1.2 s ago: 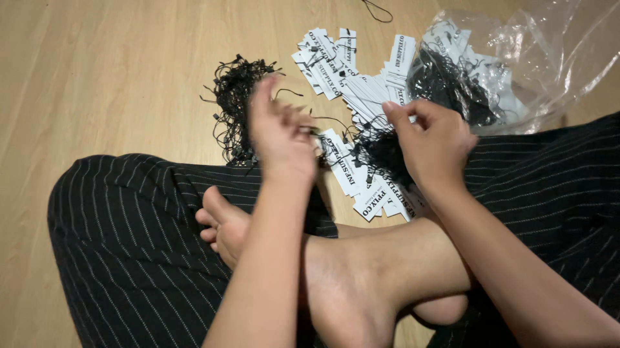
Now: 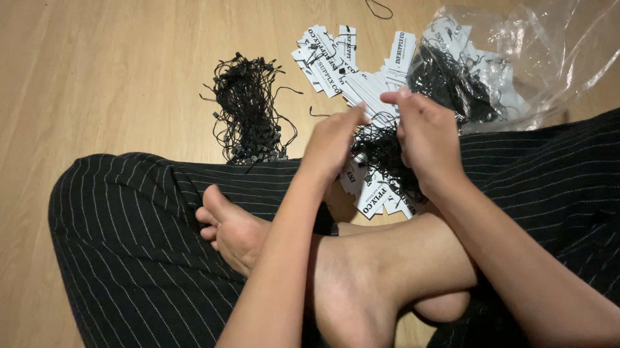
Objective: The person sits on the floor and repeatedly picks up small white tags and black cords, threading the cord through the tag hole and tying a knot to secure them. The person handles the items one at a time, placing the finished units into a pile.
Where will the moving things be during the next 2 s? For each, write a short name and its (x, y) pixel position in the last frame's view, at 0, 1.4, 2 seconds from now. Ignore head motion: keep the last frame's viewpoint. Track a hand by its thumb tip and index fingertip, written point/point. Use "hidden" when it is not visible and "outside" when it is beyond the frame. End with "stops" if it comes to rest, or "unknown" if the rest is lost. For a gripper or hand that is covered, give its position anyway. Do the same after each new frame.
small bunch of black cords: (351, 155) (326, 152) (335, 153)
single black cord: (380, 116) (331, 118) hidden
left hand: (370, 105)/(374, 125) (284, 106)/(282, 100) (322, 101)/(338, 87)
right hand: (405, 89)/(383, 99) (348, 130)/(346, 141) (374, 161)/(371, 155)

